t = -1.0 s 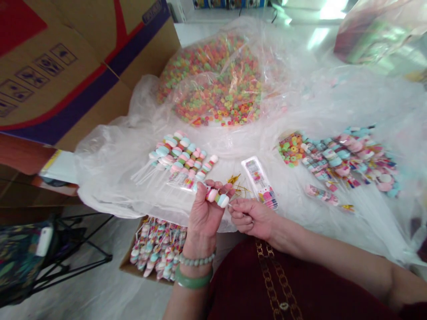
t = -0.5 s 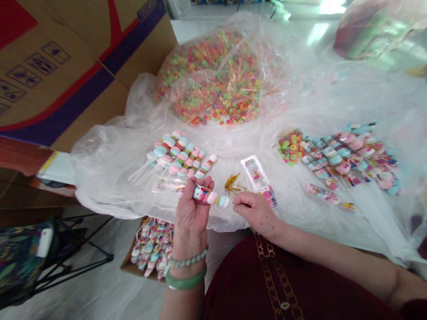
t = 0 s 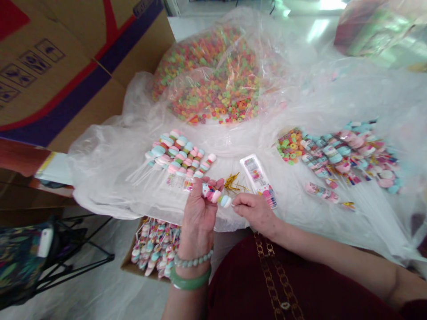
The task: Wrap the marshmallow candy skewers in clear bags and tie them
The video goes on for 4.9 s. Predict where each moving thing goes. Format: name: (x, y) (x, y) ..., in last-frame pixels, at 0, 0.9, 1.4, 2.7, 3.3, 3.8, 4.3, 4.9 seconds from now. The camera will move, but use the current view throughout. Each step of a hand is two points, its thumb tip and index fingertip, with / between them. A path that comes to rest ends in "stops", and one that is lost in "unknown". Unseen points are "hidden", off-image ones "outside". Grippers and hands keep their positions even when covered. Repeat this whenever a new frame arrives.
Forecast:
pastel marshmallow skewer: (216, 196) (220, 201) (231, 193) (227, 183) (227, 182) (224, 177) (226, 180) (223, 181)
clear printed candy bag: (192, 187) (195, 191) (203, 174) (203, 170) (208, 165) (206, 163) (209, 167) (207, 170)
left hand: (196, 177)/(205, 180) (201, 174)/(209, 184) (211, 168)/(213, 161) (213, 162)/(215, 163) (221, 166)/(221, 166) (211, 162)/(219, 156) (221, 160)/(226, 165) (204, 160)/(212, 160)
right hand: (234, 208)/(235, 213) (241, 217)/(241, 222) (258, 215)/(252, 211) (245, 198)/(246, 200) (248, 198)/(242, 203) (243, 194)/(240, 198) (241, 193)/(240, 195) (242, 196)/(240, 203)

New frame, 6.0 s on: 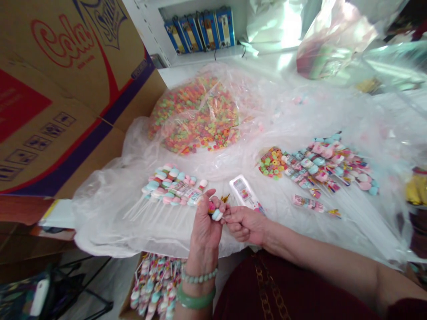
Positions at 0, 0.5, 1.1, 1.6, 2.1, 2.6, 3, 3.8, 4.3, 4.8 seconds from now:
pastel marshmallow skewer: (215, 211) (213, 208) (214, 202) (215, 200) (218, 198) (214, 208) (212, 209) (217, 202) (218, 202) (206, 209)
clear printed candy bag: (209, 204) (200, 202) (204, 196) (205, 194) (212, 194) (205, 205) (204, 206) (210, 198) (206, 198) (203, 208)
left hand: (207, 194)/(214, 192) (198, 193)/(201, 193) (201, 194)/(204, 194) (215, 205)/(212, 203) (224, 211)/(224, 213) (201, 193)/(205, 194) (196, 193)/(199, 194) (203, 186)/(209, 188) (211, 189)/(214, 189) (212, 200)/(216, 201)
right hand: (225, 221)/(226, 222) (231, 219)/(232, 222) (233, 215)/(233, 215) (232, 213)/(233, 215) (234, 210)/(235, 216) (232, 219)/(233, 226) (230, 218)/(230, 224) (231, 215)/(229, 221) (235, 207)/(235, 212) (230, 217)/(231, 224)

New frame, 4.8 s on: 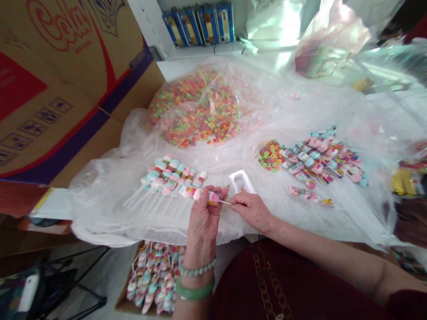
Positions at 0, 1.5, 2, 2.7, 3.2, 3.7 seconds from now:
pastel marshmallow skewer: (206, 196) (203, 206) (198, 195) (198, 192) (215, 187) (219, 184)
clear printed candy bag: (202, 196) (202, 205) (198, 193) (198, 189) (214, 185) (218, 182)
gold twist tie: hidden hidden (228, 188) (220, 186) (226, 197) (233, 201)
left hand: (211, 187)/(215, 189) (217, 217)/(222, 229) (204, 208)/(206, 214) (204, 202)/(206, 208) (218, 200)/(220, 207) (224, 198)/(224, 206)
right hand: (229, 205)/(229, 212) (220, 213)/(219, 210) (228, 182)/(228, 187) (230, 184)/(232, 188) (233, 205)/(227, 198) (240, 200)/(237, 205)

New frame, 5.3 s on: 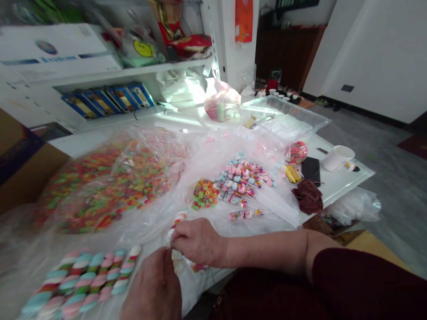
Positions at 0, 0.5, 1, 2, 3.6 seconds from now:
pastel marshmallow skewer: (177, 227) (183, 307) (225, 280) (230, 216) (230, 216)
clear printed candy bag: (177, 225) (182, 310) (224, 280) (230, 216) (230, 216)
pastel marshmallow skewer: (127, 270) (127, 270) (127, 270) (127, 270) (143, 272)
clear printed candy bag: (186, 243) (186, 243) (186, 243) (198, 247) outside
gold twist tie: (170, 246) (188, 267) (224, 284) hidden hidden
left hand: (168, 254)/(169, 252) (187, 276)/(194, 272) (203, 277)/(211, 259) (177, 296)/(183, 288) outside
right hand: (174, 247)/(172, 249) (188, 275)/(200, 270) (215, 281)/(225, 288) (203, 237)/(205, 234) (148, 289)/(157, 281)

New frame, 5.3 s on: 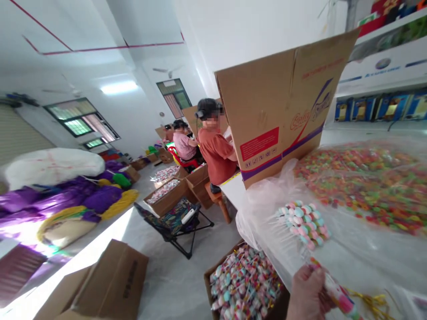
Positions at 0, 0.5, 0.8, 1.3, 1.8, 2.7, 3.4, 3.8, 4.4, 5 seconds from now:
pastel marshmallow skewer: hidden (363, 309) (354, 290) (341, 265) (335, 275) hidden (393, 288) outside (336, 252) (364, 264)
clear printed candy bag: (334, 289) (348, 291) (338, 269) (340, 260) (330, 269) hidden (385, 277) outside (336, 249) (365, 261)
gold twist tie: hidden hidden hidden hidden hidden hidden hidden hidden (375, 276) (358, 279)
left hand: (319, 268)/(324, 273) (348, 284)/(359, 289) (338, 257)/(344, 261) (363, 278)/(353, 272) (324, 253)/(329, 252) unknown

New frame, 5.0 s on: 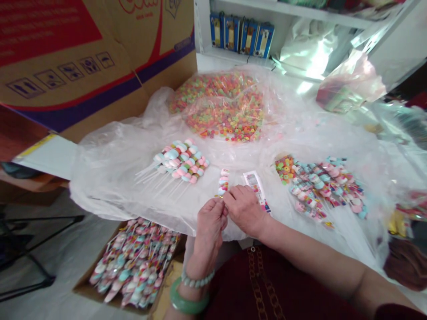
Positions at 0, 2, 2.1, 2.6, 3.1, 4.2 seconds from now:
pastel marshmallow skewer: (223, 184) (250, 190) (259, 205) (246, 217) (233, 231) (327, 191)
clear printed candy bag: (223, 182) (251, 189) (260, 203) (246, 217) (231, 234) (327, 191)
gold twist tie: (221, 197) (244, 205) (251, 221) (247, 214) (243, 208) hidden
left hand: (228, 198)/(224, 210) (247, 206)/(244, 220) (250, 215)/(247, 231) (250, 227)/(252, 232) (240, 210)/(249, 216) (234, 206)/(237, 200)
right hand: (226, 201)/(226, 204) (246, 213)/(246, 206) (250, 223)/(248, 217) (259, 223)/(259, 230) (246, 217)/(249, 220) (315, 198)/(312, 190)

